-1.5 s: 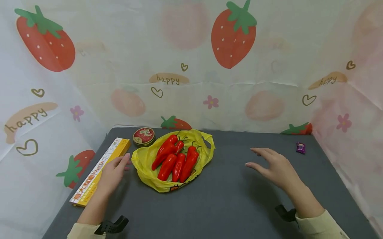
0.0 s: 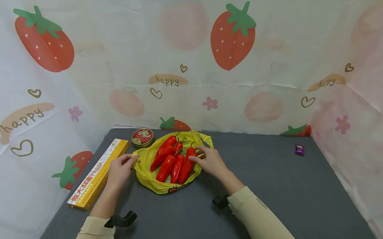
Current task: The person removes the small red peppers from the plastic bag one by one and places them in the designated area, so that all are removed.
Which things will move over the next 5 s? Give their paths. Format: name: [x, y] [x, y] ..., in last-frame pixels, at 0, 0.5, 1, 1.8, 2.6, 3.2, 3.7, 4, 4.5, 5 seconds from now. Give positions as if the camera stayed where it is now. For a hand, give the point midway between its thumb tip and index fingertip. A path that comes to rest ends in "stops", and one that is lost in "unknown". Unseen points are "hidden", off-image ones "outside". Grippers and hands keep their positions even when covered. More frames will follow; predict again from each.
red pepper: [188, 165] [187, 166] [200, 159] [235, 159] [267, 167] [287, 171] [301, 180] stops
right hand: [189, 151] [185, 152] [199, 143] [235, 145] [265, 150] [279, 153] [289, 160] [289, 162] [289, 151] [263, 144]

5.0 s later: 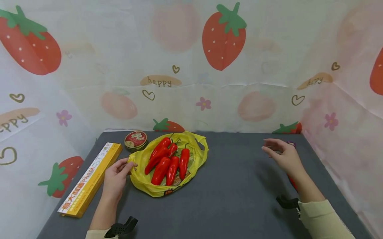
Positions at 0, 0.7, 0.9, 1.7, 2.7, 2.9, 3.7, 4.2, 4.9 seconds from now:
red pepper: [184, 163] [184, 163] [184, 163] [184, 163] [183, 164] [182, 164] [191, 159] [218, 162] [250, 165]
right hand: [256, 143] [220, 145] [212, 146] [189, 149] [180, 152] [180, 151] [189, 146] [214, 149] [246, 151]

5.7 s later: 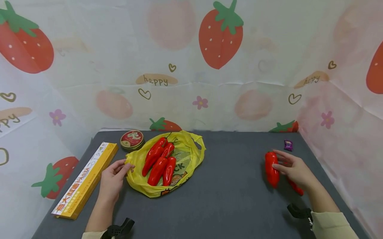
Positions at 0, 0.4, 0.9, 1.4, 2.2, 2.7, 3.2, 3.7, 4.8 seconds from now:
red pepper: [272, 169] [279, 173] [278, 178] stops
right hand: [264, 154] [269, 159] [268, 164] [265, 164] [269, 163] [251, 152] [223, 146] [201, 147] [171, 155]

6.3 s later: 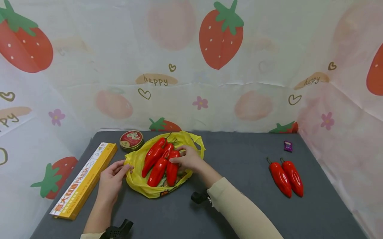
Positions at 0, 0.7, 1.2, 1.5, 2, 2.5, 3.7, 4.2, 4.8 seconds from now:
red pepper: [172, 168] [192, 166] [213, 167] [227, 169] [249, 171] [262, 175] [268, 181] [268, 180] [270, 176]
right hand: [172, 153] [189, 150] [207, 153] [220, 154] [241, 155] [253, 159] [254, 164] [251, 160] [219, 149]

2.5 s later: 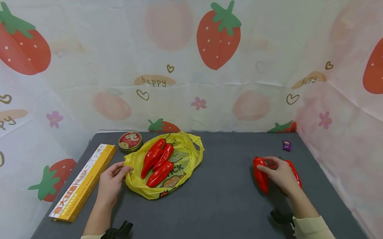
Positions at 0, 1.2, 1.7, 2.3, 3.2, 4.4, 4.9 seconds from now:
red pepper: [261, 175] [267, 180] [267, 180] [270, 177] stops
red pepper: [160, 174] [160, 174] [160, 174] [160, 174] [160, 174] [163, 171] [166, 156]
right hand: [252, 159] [253, 164] [250, 160] [218, 149] [179, 146] [167, 163] [173, 146]

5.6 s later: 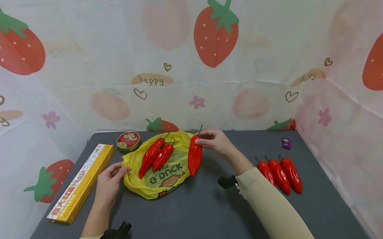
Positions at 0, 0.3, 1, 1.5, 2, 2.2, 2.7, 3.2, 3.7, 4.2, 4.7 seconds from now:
red pepper: [194, 155] [216, 160] [246, 173] [252, 176] stops
right hand: [193, 137] [209, 142] [237, 153] [241, 156] [244, 158] [244, 154] [229, 147] [199, 142] [176, 138] [164, 141] [160, 141]

